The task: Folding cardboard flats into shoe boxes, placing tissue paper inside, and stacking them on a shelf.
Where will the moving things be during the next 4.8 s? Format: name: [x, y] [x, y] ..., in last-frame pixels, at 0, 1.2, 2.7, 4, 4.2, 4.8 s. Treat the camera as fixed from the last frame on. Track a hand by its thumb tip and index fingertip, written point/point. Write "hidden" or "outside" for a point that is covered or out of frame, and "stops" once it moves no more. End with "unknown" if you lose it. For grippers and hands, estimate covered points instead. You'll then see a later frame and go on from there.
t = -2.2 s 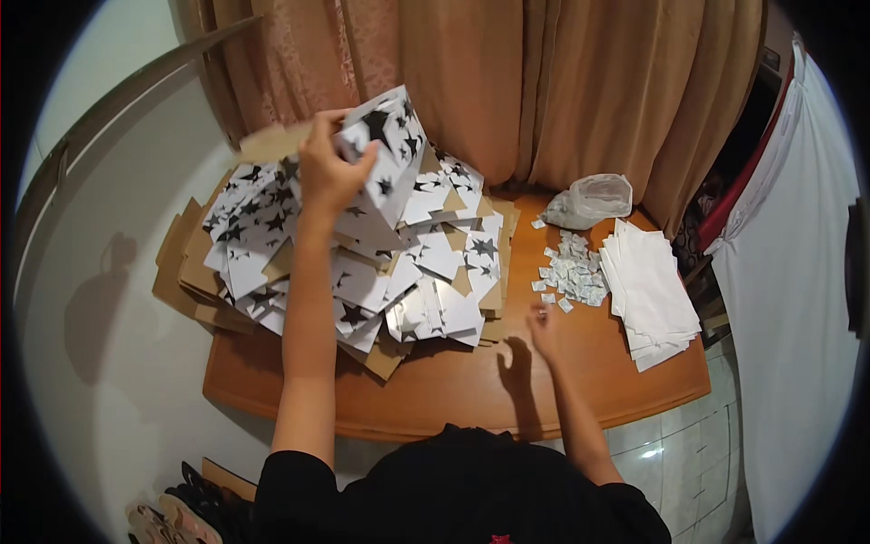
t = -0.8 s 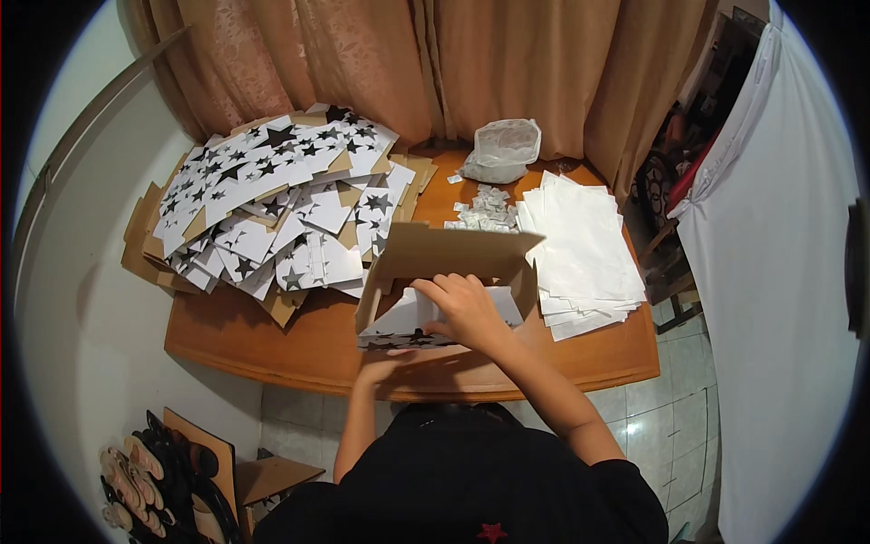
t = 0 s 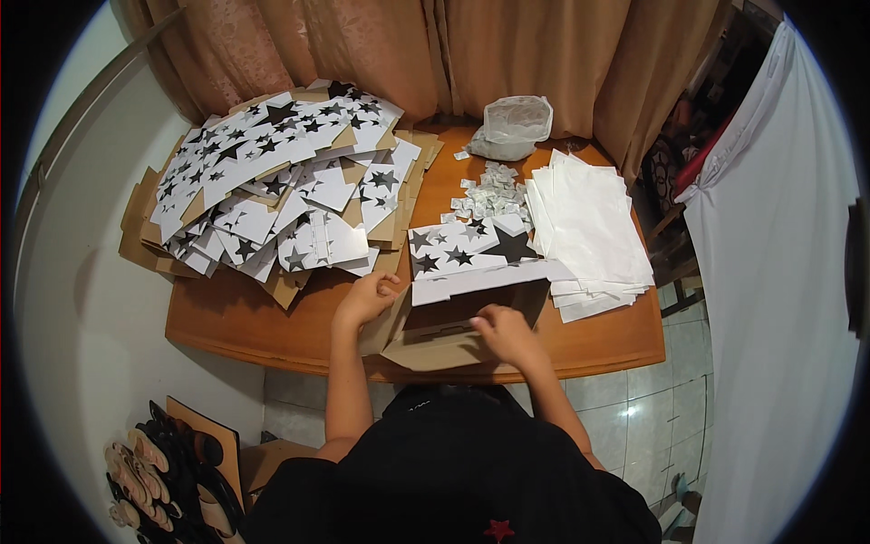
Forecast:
left hand: [391, 299]/[395, 283] [423, 333]/[387, 277] unknown
right hand: [471, 324]/[484, 317] [529, 283]/[539, 250] [499, 297]/[523, 258] [491, 290]/[524, 253] [498, 283]/[527, 253] [502, 285]/[523, 256]

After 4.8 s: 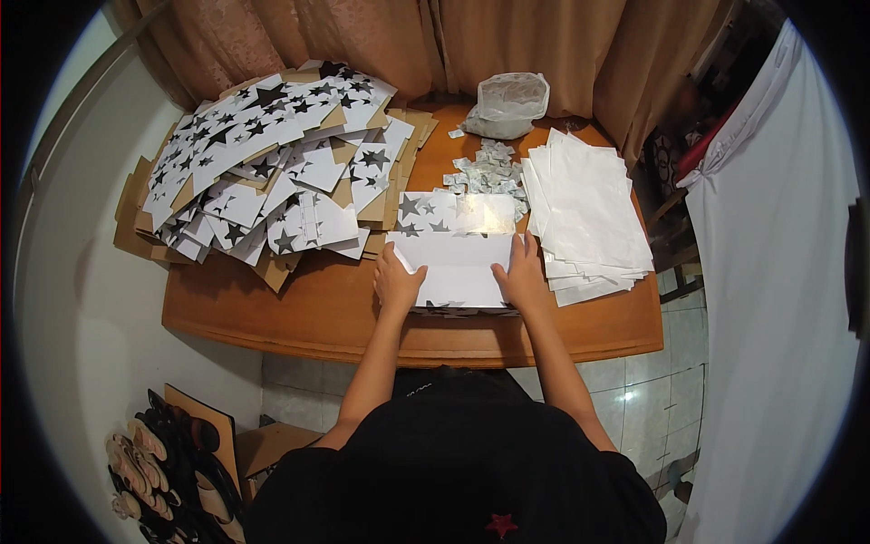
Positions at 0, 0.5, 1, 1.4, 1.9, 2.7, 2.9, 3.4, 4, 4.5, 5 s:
star-patterned cardboard shoe box: [457, 261] [458, 264] [406, 195] [414, 242] [448, 260] [452, 249] stops
white tissue paper sheet: [589, 211] [589, 211] [589, 211] [589, 211] [589, 211] [588, 208] [563, 191] [467, 239] [448, 250] stops
left hand: [423, 268]/[391, 243] [404, 293]/[390, 279] [426, 244]/[361, 192] [495, 306]/[508, 287] [428, 280]/[419, 253] [431, 252]/[418, 231] [445, 226]/[441, 217] [418, 256]/[410, 242] [415, 269]/[404, 245] [452, 290]/[449, 243] [449, 302]/[441, 258]
right hand: [496, 266]/[519, 237] [506, 256]/[533, 230] [504, 230]/[518, 215] [513, 227]/[501, 237] [531, 256]/[530, 251] [593, 218]/[594, 224] [536, 220]/[540, 218] [424, 321]/[427, 312] [459, 272]/[463, 254] [517, 216]/[518, 209] [530, 206]/[532, 204]

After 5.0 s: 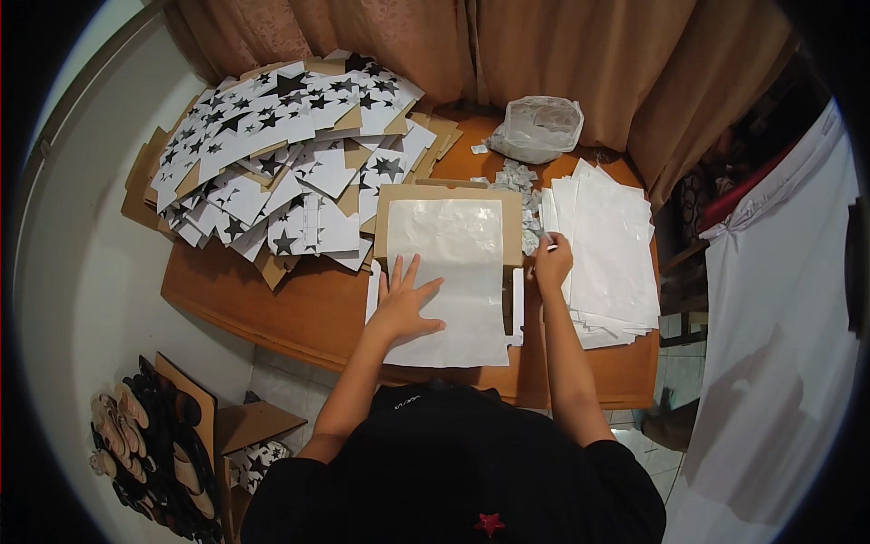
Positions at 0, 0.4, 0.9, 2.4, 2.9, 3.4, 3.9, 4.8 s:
white tissue paper sheet: [446, 282] [448, 285] [442, 293] [449, 298] [446, 301] [449, 303] [446, 303] [447, 295]
small silica gel packet: [551, 246] [458, 298] [448, 309] stops
left hand: [440, 330]/[440, 283] [424, 381]/[435, 334] [419, 346]/[436, 327] [403, 272]/[405, 256] [395, 297]/[415, 279] [430, 333]/[425, 307] [439, 305]/[437, 289] [400, 270]/[401, 264]
right hand: [543, 240]/[546, 237] [475, 281]/[474, 269] [480, 246]/[489, 219] [505, 276]/[504, 267] [495, 291]/[488, 290] [485, 328]/[482, 301] [474, 316]/[475, 315] [506, 281]/[509, 273]

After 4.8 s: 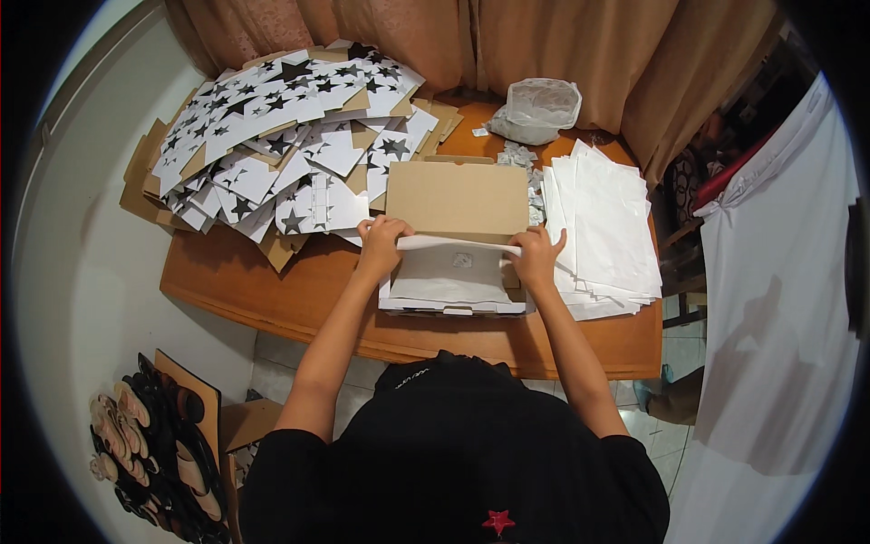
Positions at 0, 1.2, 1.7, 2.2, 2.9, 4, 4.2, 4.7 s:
star-patterned cardboard shoe box: [455, 245] [455, 245] [454, 251] [458, 279] stops
left hand: [406, 246]/[408, 240] [460, 294]/[450, 281] [376, 248]/[365, 231] [454, 334]/[456, 314] [442, 346]/[452, 328] [446, 317]/[440, 302] [447, 313]/[438, 302] [450, 313]/[446, 305]
right hand: [511, 254]/[514, 246] [499, 251]/[491, 232] [531, 196]/[538, 190] [524, 264]/[539, 241] [487, 312]/[497, 296] [462, 318]/[469, 310] [462, 313]/[467, 309] [464, 308]/[471, 304]

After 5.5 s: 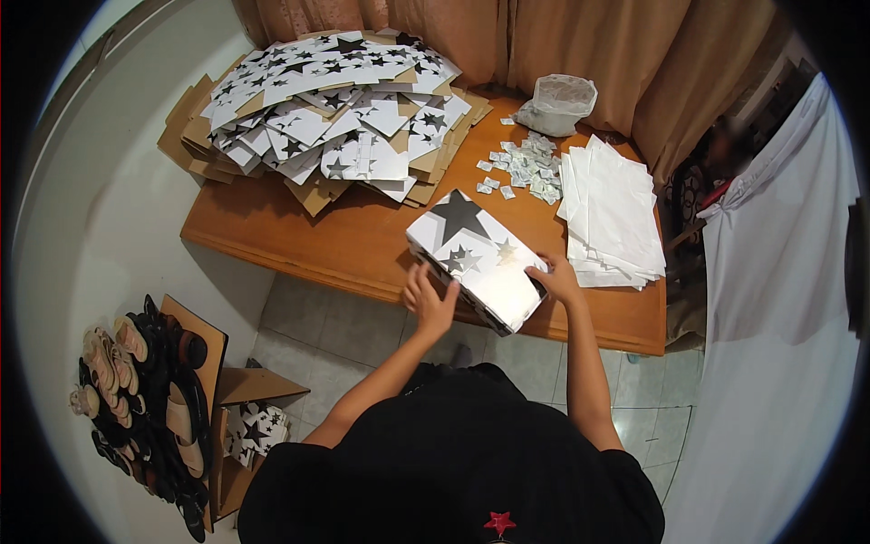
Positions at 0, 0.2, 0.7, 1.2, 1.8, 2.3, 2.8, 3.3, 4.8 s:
star-patterned cardboard shoe box: [478, 261] [478, 273] [375, 341] [165, 533] hidden hidden hidden hidden hidden
left hand: [461, 287]/[435, 268] [477, 320]/[448, 300] [357, 405]/[344, 352] outside unknown
right hand: [527, 271]/[535, 254] [522, 300]/[528, 289] [416, 435]/[447, 371] outside/[204, 521] unknown

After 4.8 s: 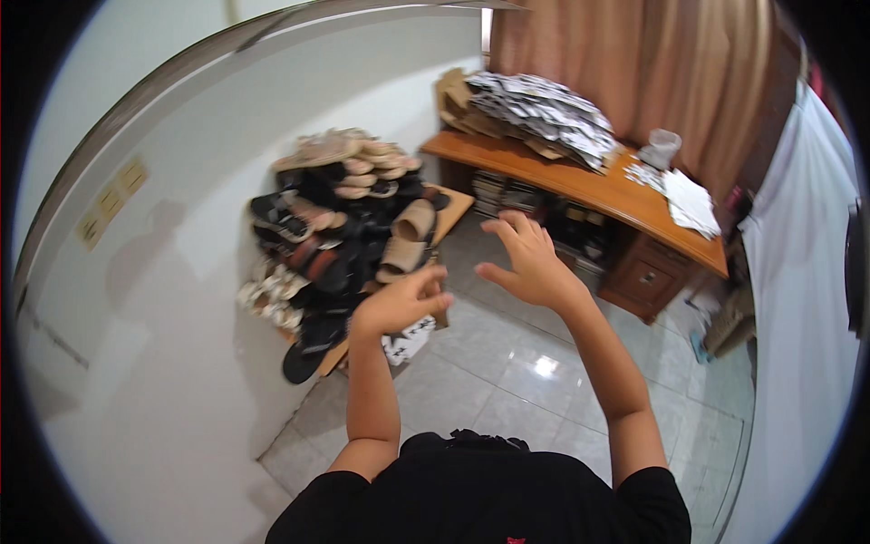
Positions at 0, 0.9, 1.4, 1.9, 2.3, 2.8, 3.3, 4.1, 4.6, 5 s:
star-patterned cardboard box flat: [533, 92] [533, 92] [542, 96] [535, 82] [593, 63] [640, 134] [651, 153] [647, 164] [646, 167] [639, 173]
left hand: [448, 295]/[441, 275] [585, 158]/[580, 143] [549, 110]/[550, 105] [547, 84]/[548, 84] [586, 56]/[582, 53] [620, 122]/[624, 125] [648, 158]/[648, 161] [637, 136]/[638, 135] [634, 140]/[636, 139] [632, 149]/[633, 149]
right hand: [481, 273]/[489, 230] [601, 178]/[613, 163] [600, 154]/[603, 143] [593, 141]/[595, 131] [614, 112]/[622, 104] [658, 158]/[657, 164] [646, 167]/[658, 162] [670, 185]/[690, 181] [677, 177]/[674, 184] [674, 185]/[673, 194]

